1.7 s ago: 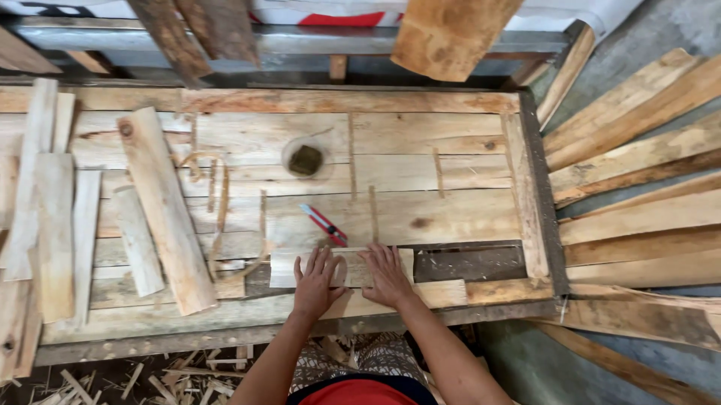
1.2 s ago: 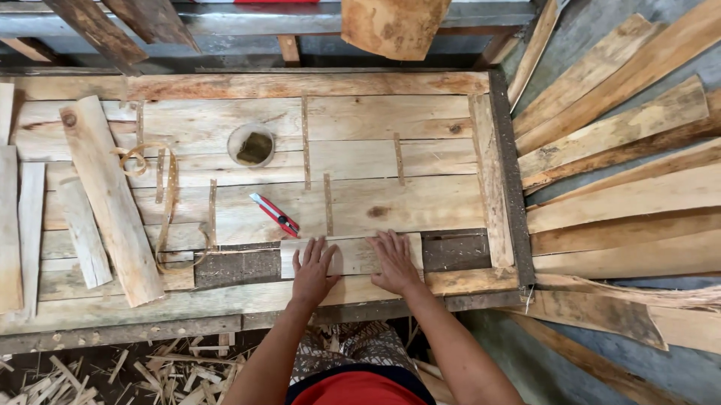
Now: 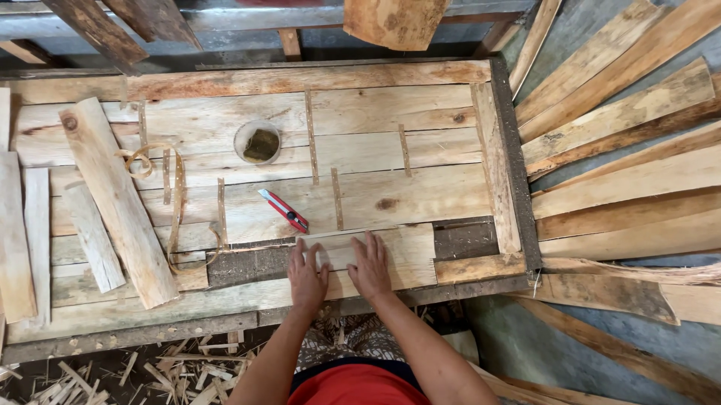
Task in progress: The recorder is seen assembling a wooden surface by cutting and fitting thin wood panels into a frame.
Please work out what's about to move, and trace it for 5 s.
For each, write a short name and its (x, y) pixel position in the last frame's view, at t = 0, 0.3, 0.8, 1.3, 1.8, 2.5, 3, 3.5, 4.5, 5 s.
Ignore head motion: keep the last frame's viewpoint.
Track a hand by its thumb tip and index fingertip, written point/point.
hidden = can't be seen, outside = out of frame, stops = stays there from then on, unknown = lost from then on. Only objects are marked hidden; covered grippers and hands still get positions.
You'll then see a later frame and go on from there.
short pale wood veneer panel: (365, 246) (371, 247) (373, 246) (373, 247) (372, 248) (381, 245) (387, 246) (410, 244) (432, 240) (432, 240)
left hand: (326, 265)/(316, 244) (329, 267)/(318, 245) (324, 271)/(309, 244) (325, 270)/(304, 241) (323, 272)/(307, 242) (322, 272)/(309, 243) (327, 271)/(314, 246) (348, 273)/(339, 243) (369, 270)/(362, 238) (369, 270)/(362, 239)
right hand: (348, 266)/(355, 236) (359, 261)/(368, 251) (356, 267)/(361, 262) (354, 271)/(361, 263) (355, 265)/(362, 248) (355, 259)/(370, 230) (363, 258)/(376, 229) (387, 254)/(400, 225) (411, 250)/(420, 224) (411, 250)/(422, 224)

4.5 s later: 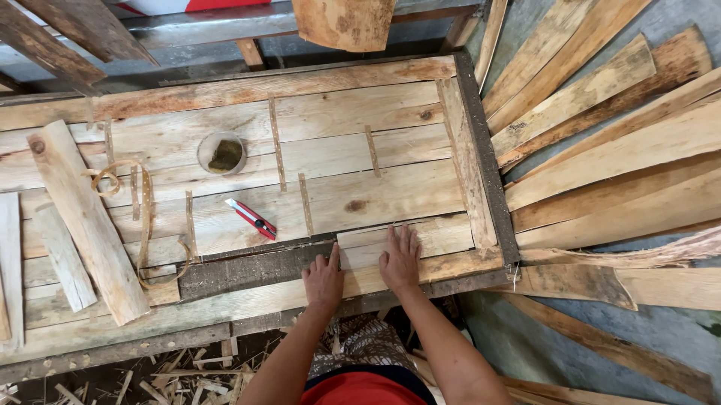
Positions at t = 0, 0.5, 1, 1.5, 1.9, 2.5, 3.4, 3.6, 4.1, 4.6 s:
left hand: (343, 274)/(334, 243) (343, 274)/(335, 244) (343, 274)/(334, 244) (343, 275)/(333, 266) (342, 278)/(340, 244) stops
right hand: (385, 252)/(392, 225) (384, 252)/(394, 225) (396, 253)/(396, 225) (401, 253)/(404, 231) (401, 253)/(403, 226) (396, 254)/(401, 222) (385, 246)/(394, 222) (386, 246)/(396, 221) (375, 246)/(391, 223) (374, 245)/(390, 223)

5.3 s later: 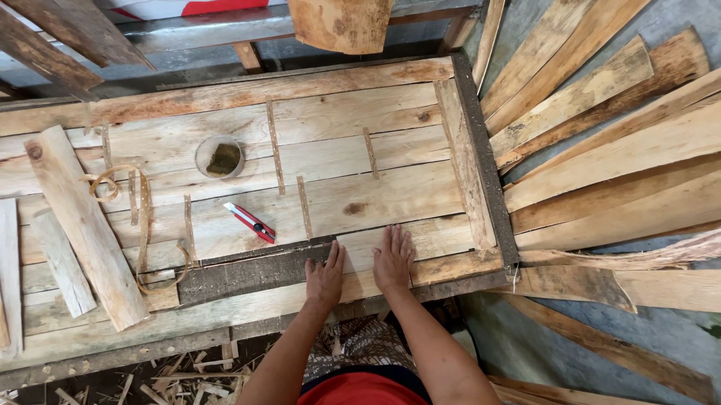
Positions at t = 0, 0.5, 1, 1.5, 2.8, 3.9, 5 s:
long curled brown paper tape: (144, 194) (144, 194) (144, 194) (144, 194) (144, 194) (143, 217) (142, 219)
left hand: (339, 277)/(340, 246) (338, 282)/(334, 250) (338, 283)/(334, 250) (339, 283)/(333, 249) (279, 267)/(273, 262) (208, 248)/(209, 248) (215, 239)/(218, 238)
right hand: (373, 249)/(389, 226) (372, 250)/(388, 228) (372, 251)/(387, 227) (370, 251)/(386, 227) (316, 248)/(322, 249) (250, 234)/(255, 232) (217, 236)/(220, 234)

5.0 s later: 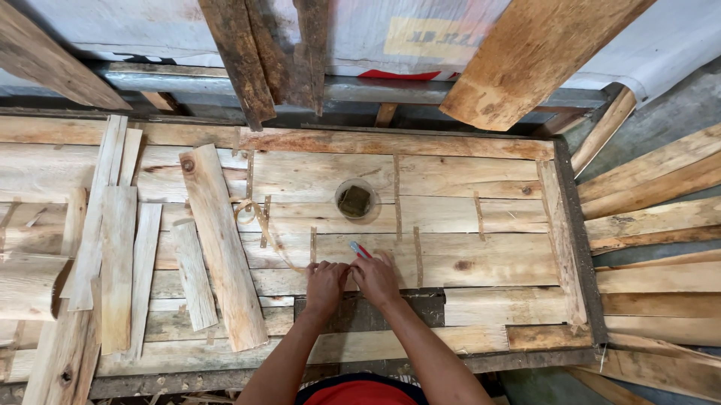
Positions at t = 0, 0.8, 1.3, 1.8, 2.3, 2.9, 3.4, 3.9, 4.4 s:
long curled brown paper tape: (272, 240) (241, 248) stops
short piece of brown paper tape: hidden (353, 247) (370, 219) (356, 212) (361, 197) (363, 201) (364, 204) (352, 208) (345, 226)
left hand: (347, 271)/(347, 270) (342, 253)/(345, 234) (363, 257)/(370, 264) (350, 228)/(351, 236) (351, 209)/(346, 203) (355, 201)/(343, 193) (356, 208)/(343, 193) (347, 218)/(340, 212) (336, 243)/(333, 237)
right hand: (352, 269)/(353, 268) (366, 237)/(362, 246) (376, 212)/(376, 223) (352, 222)/(351, 224) (371, 191)/(372, 185) (358, 204)/(370, 194) (354, 211)/(371, 194) (351, 202)/(368, 195) (349, 201)/(363, 196)

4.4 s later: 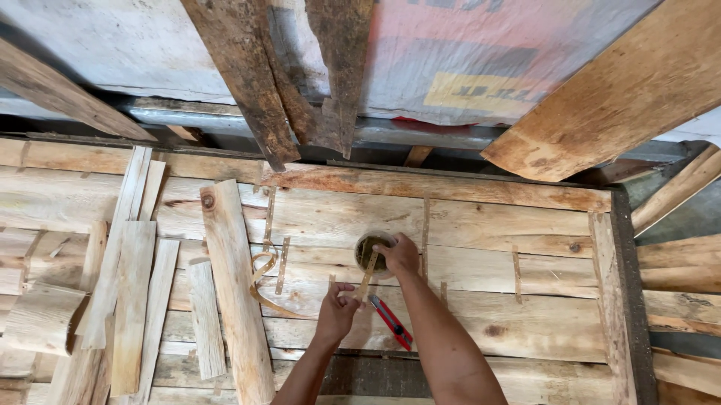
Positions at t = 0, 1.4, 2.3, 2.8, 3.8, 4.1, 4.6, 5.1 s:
short piece of brown paper tape: (367, 277) (395, 311) (541, 374) outside outside (609, 404) outside (609, 396)
left hand: (356, 299)/(353, 290) (384, 349)/(385, 341) (526, 400)/(519, 393) (567, 395)/(586, 375) (585, 394)/(593, 369) (587, 393)/(594, 370) (587, 394)/(593, 369) (593, 399)/(595, 369)
right hand: (374, 248)/(389, 242) (401, 292)/(402, 293) (545, 353)/(541, 357) (619, 394)/(615, 393) (618, 396)/(612, 392) (628, 394)/(623, 392) (633, 392)/(627, 390) (615, 377)/(624, 376)

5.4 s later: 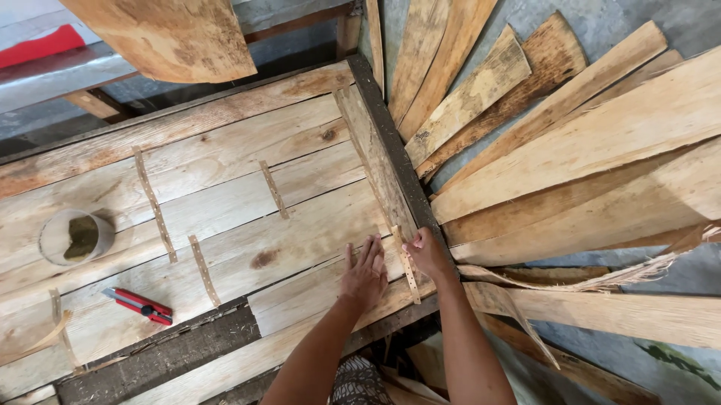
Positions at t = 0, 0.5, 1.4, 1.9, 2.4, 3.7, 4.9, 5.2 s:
left hand: (385, 272)/(381, 243) (384, 265)/(380, 247) (396, 269)/(393, 232) (397, 270)/(395, 231) (398, 270)/(395, 231) (395, 271)/(391, 230) stops

